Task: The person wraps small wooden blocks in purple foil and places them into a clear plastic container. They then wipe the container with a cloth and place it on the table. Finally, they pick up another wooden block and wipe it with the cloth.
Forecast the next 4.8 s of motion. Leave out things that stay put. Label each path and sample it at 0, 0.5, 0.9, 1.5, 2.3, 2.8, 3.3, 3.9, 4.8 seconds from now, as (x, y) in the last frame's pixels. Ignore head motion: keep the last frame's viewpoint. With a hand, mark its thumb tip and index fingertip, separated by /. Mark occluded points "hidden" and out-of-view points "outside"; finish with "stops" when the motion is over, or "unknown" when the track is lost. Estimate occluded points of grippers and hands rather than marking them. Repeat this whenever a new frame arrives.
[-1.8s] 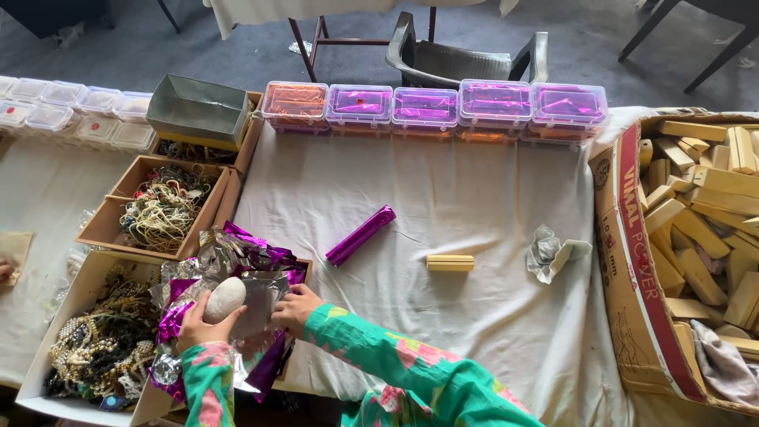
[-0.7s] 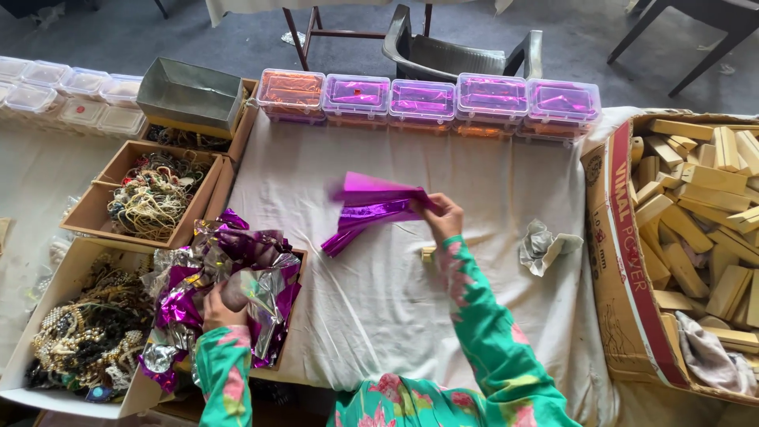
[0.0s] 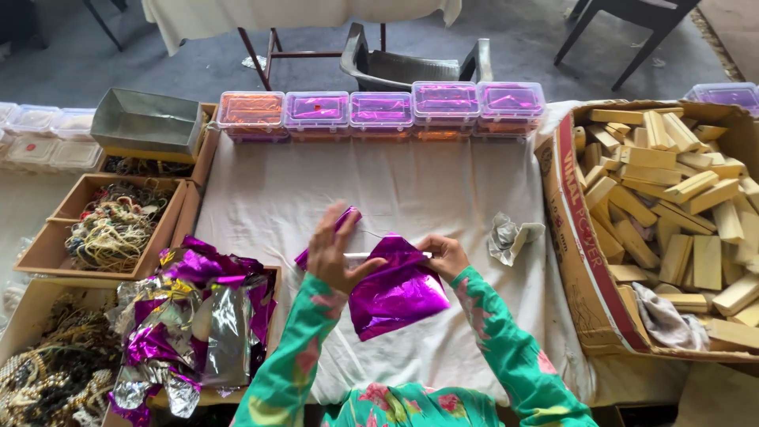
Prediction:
purple and silver foil sheet: (395, 291) (416, 306) (412, 298) (385, 290) (320, 208) (374, 221) (399, 230) (411, 229) (407, 235)
small stack of wooden blocks: (412, 253) (412, 253) (412, 253) (412, 253) (415, 251) (430, 256) (461, 259) (413, 246) (415, 254)
left hand: (387, 259)/(353, 213) (414, 285)/(417, 255) (408, 266)/(401, 261) (380, 238)/(376, 232) (381, 230)/(374, 224) (412, 247)/(406, 242) (422, 260)/(423, 251) (447, 297)/(440, 268) (406, 296)/(397, 280)
right hand: (417, 257)/(417, 250) (436, 273)/(437, 267) (435, 273)/(436, 266) (419, 301)/(414, 288) (434, 264)/(424, 247) (448, 277)/(444, 258) (476, 285)/(476, 266) (424, 269)/(425, 249) (434, 272)/(426, 251)

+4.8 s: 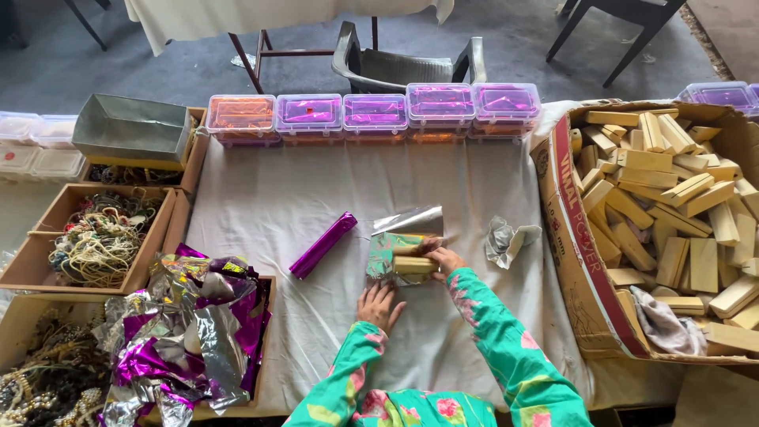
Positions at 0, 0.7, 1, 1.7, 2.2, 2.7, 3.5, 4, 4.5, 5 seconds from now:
left hand: (404, 303)/(394, 287) (394, 292)/(378, 259) (400, 285)/(395, 263) (399, 275)/(390, 258) (411, 285)/(407, 271) (405, 285)/(404, 281) (405, 289)/(403, 280) (402, 272)/(393, 254) (401, 272)/(395, 258) (403, 272)/(402, 267)

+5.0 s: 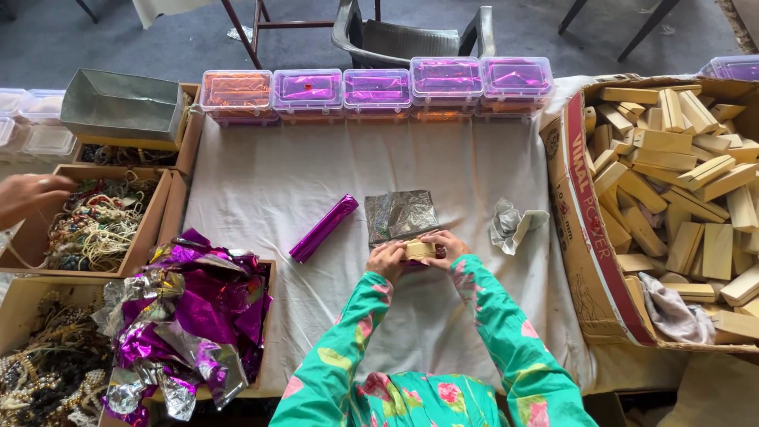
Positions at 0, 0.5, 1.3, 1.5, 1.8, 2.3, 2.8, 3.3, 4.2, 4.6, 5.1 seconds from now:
purple and silver foil sheet: (401, 223) (405, 230) (404, 235) (403, 234) (404, 234) (405, 236) (400, 240) (402, 240) (401, 239) (405, 245) (407, 246)
left hand: (406, 258)/(405, 253) (407, 258)/(405, 236) (408, 266)/(412, 244) (410, 264)/(412, 243) (406, 264)/(411, 242) (404, 269)/(411, 243) (389, 277)/(367, 244) (410, 257)/(407, 250) (405, 265)/(405, 239) (401, 271)/(403, 237) (404, 267)/(402, 244)

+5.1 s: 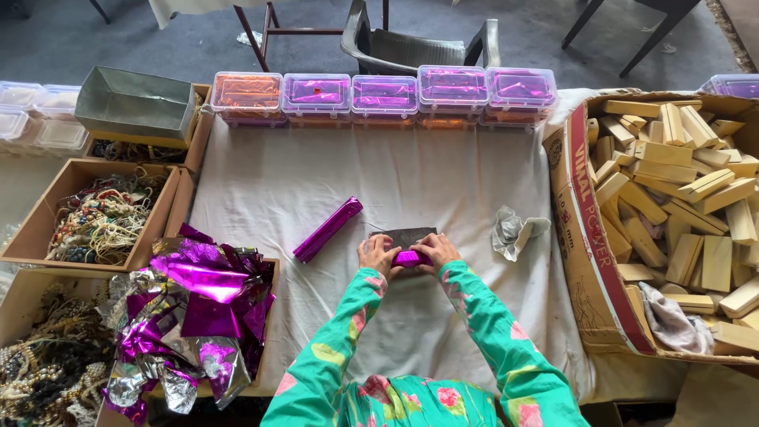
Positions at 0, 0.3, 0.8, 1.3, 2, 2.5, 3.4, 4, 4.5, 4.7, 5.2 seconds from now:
purple and silver foil sheet: (404, 250) (406, 249) (406, 256) (407, 256) (423, 269) (417, 278) (418, 268) (410, 272) (393, 258) (366, 255) (347, 252)
left hand: (401, 271)/(400, 248) (404, 257)/(392, 238) (399, 251)/(393, 246) (402, 270)/(401, 244) (413, 272)/(430, 271) (403, 278)/(426, 280) (409, 293)/(402, 260) (392, 281)/(398, 267) (392, 273)/(384, 264) (369, 271)/(349, 261) (339, 264)/(322, 257)
right hand: (419, 268)/(411, 245) (413, 259)/(413, 240) (411, 255)/(411, 238) (412, 255)/(412, 239) (435, 253)/(427, 245) (434, 267)/(420, 254) (430, 257)/(430, 246) (435, 268)/(434, 236) (451, 248)/(449, 236) (440, 266)/(441, 255) (439, 267)/(439, 257)

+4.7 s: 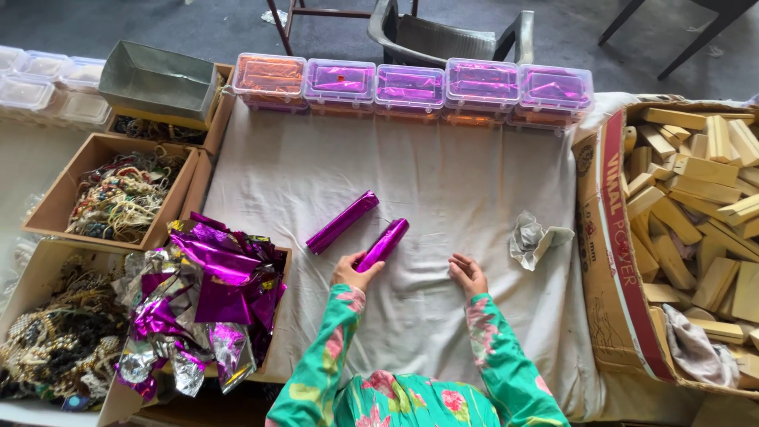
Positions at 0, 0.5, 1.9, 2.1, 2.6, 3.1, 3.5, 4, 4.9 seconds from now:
purple and silver foil sheet: (379, 248) (360, 243) (420, 265) (418, 265) (424, 255) (425, 258) (427, 260) (407, 266) (350, 241)
left hand: (381, 264)/(362, 252) (352, 255)/(335, 247) (404, 263)/(422, 268) (403, 262)/(420, 267) (422, 275)/(413, 251) (420, 271)/(416, 252) (420, 279)/(418, 252) (397, 268)/(396, 261) (334, 255)/(307, 251)
right hand: (454, 264)/(456, 253) (453, 265)/(454, 255) (436, 256)/(433, 244) (435, 255)/(433, 243) (430, 256)/(437, 245) (430, 258)/(435, 247) (430, 256)/(435, 250) (419, 251)/(419, 250) (362, 227)/(391, 222)

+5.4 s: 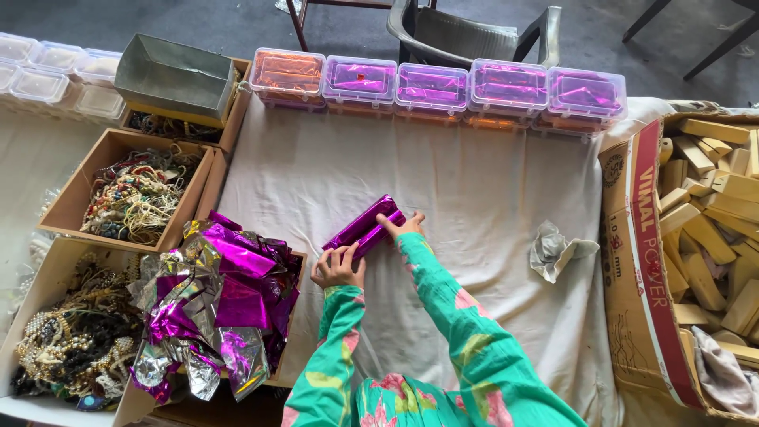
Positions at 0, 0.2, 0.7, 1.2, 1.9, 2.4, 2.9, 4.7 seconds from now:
left hand: (361, 257)/(355, 243) (360, 254)/(353, 240) (361, 255)/(350, 239) (364, 258)/(351, 244) (379, 263)/(378, 243) (378, 261)/(379, 248) (417, 312)/(426, 300) unknown
right hand: (379, 217)/(419, 210) (396, 216)/(422, 214) (396, 232)/(414, 222) (428, 245)/(438, 237) (542, 307)/(545, 297) (534, 310)/(537, 301) (629, 324)/(634, 321) (565, 251)/(581, 224)

